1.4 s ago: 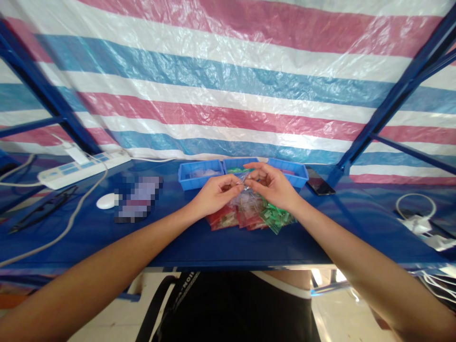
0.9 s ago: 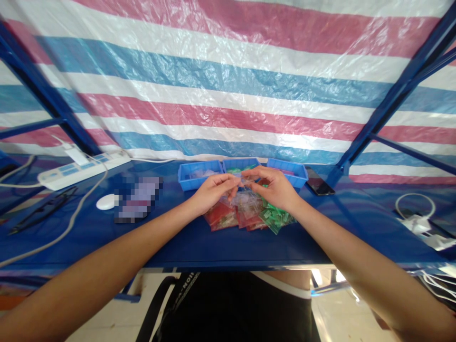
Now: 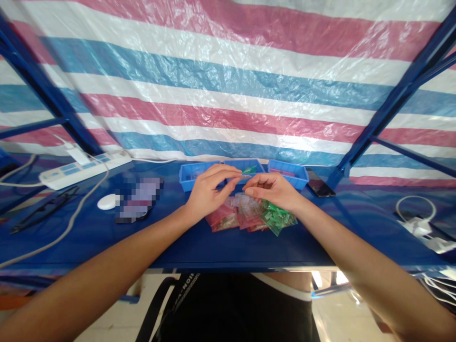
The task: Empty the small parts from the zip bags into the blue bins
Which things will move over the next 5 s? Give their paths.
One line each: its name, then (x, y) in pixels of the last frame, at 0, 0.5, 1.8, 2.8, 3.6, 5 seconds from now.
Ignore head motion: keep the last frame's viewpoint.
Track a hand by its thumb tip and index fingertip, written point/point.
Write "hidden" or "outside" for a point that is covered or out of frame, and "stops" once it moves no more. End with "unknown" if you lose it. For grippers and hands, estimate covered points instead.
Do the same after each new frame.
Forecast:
small clear zip bag: hidden hidden (245, 190) (243, 188) (245, 179) (243, 180)
left hand: (238, 181)/(242, 178) (212, 166)/(215, 165) (244, 191)/(242, 176) (241, 189)/(247, 172) (241, 185)/(242, 179) (242, 181)/(237, 186)
right hand: (246, 193)/(247, 191) (244, 199)/(241, 198) (247, 189)/(248, 174) (248, 191)/(246, 179) (251, 177)/(248, 178) (254, 181)/(244, 169)

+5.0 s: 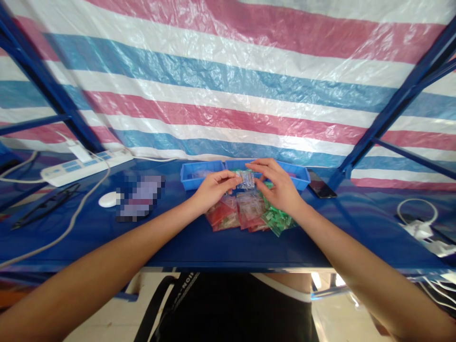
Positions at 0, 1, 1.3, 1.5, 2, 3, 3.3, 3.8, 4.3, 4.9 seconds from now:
small clear zip bag: (245, 180) (225, 162) hidden hidden hidden hidden hidden hidden hidden hidden
left hand: (243, 181)/(239, 186) (227, 171)/(229, 164) (220, 170)/(215, 176) (223, 171)/(221, 171) (241, 188)/(249, 183) (243, 188)/(239, 169) (244, 190)/(241, 174) (248, 189)/(245, 183) (249, 191)/(248, 186) (241, 192)/(251, 176)
right hand: (256, 181)/(246, 168) (254, 173)/(250, 182) (251, 179)/(248, 185) (248, 186)/(247, 191) (246, 200)/(244, 206) (248, 190)/(253, 186) (247, 191)/(251, 182) (246, 194)/(246, 179) (248, 193)/(246, 179) (252, 182)/(251, 174)

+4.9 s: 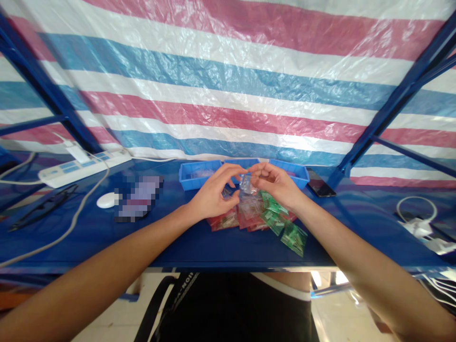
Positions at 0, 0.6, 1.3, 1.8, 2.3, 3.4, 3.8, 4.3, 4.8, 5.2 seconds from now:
left hand: (240, 192)/(249, 176) (242, 184)/(242, 178) (241, 185)/(245, 181) (243, 187)/(245, 173) (245, 194)/(247, 182) (223, 173)/(217, 178) (236, 181)/(239, 177) (241, 190)/(243, 191) (242, 191)/(244, 193) (244, 194)/(247, 185)
right hand: (250, 182)/(250, 174) (250, 182)/(246, 182) (251, 177)/(247, 175) (248, 185)/(246, 178) (251, 179)/(246, 177) (247, 197)/(241, 198) (247, 195)/(242, 193) (247, 194)/(244, 191) (250, 197)/(242, 190) (254, 189)/(244, 183)

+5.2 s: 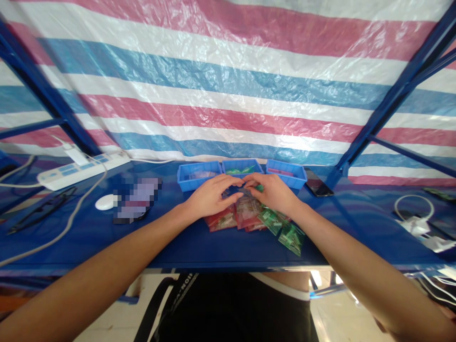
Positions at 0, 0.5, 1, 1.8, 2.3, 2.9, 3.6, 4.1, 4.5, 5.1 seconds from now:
small clear zip bag: (243, 190) (241, 182) (239, 187) (242, 193) (243, 185) (236, 185) (242, 181) (244, 180) (241, 177) hidden
left hand: (241, 195)/(245, 186) (240, 188)/(240, 176) (238, 190)/(240, 179) (242, 192)/(242, 192) (241, 190)/(244, 181) (238, 186)/(238, 163) (242, 187)/(242, 181) (243, 191)/(242, 175) (235, 183)/(237, 181) (211, 171)/(214, 170)
right hand: (251, 190)/(242, 184) (244, 189)/(243, 177) (242, 192)/(241, 178) (245, 195)/(240, 181) (245, 188)/(243, 175) (243, 189)/(237, 177) (245, 183)/(243, 183) (246, 178)/(249, 189) (249, 173)/(249, 191) (247, 176)/(245, 188)

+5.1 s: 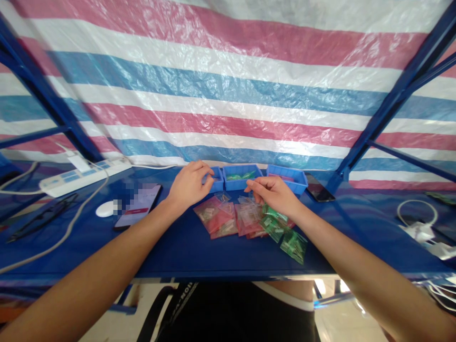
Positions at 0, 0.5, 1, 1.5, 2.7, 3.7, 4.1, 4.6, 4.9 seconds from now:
pink zip bag of parts: (207, 211) (207, 211) (206, 212) (200, 212) (197, 221) (241, 185) (243, 192) (245, 186) (251, 178)
left hand: (212, 177)/(215, 176) (231, 208)/(233, 201) (217, 214)/(226, 203) (207, 206)/(216, 195) (206, 209)/(205, 209) (238, 182)/(238, 184) (239, 184)/(239, 185) (240, 187)/(237, 184) (245, 195)/(244, 183)
right hand: (249, 182)/(246, 194) (247, 184)/(247, 197) (246, 185)/(247, 198) (246, 186)/(249, 199) (246, 185)/(245, 194) (249, 183)/(250, 182) (250, 185)/(250, 179) (249, 188)/(251, 184) (251, 180)/(257, 180)

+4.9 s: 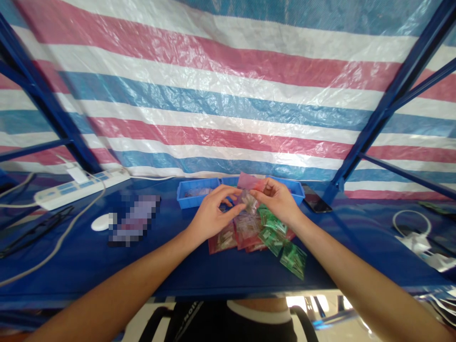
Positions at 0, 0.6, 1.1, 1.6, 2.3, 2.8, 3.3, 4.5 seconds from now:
pink zip bag of parts: (250, 190) (241, 193) (248, 193) (236, 191) (285, 171) (281, 185) (278, 188) hidden
green zip bag of parts: hidden hidden hidden hidden (267, 205) (267, 205) (267, 205) (240, 198)
left hand: (245, 207)/(244, 195) (238, 196)/(236, 195) (247, 209)/(246, 193) (236, 196)/(231, 182) (236, 197)/(233, 185) (239, 200)/(236, 189) (239, 208)/(243, 200) (241, 202)/(238, 186)
right hand: (250, 193)/(256, 192) (250, 194)/(253, 186) (248, 196)/(250, 194) (249, 196)/(252, 185) (293, 170)/(294, 166) (288, 180)/(286, 180) (285, 183)/(280, 183) (247, 205)/(248, 189)

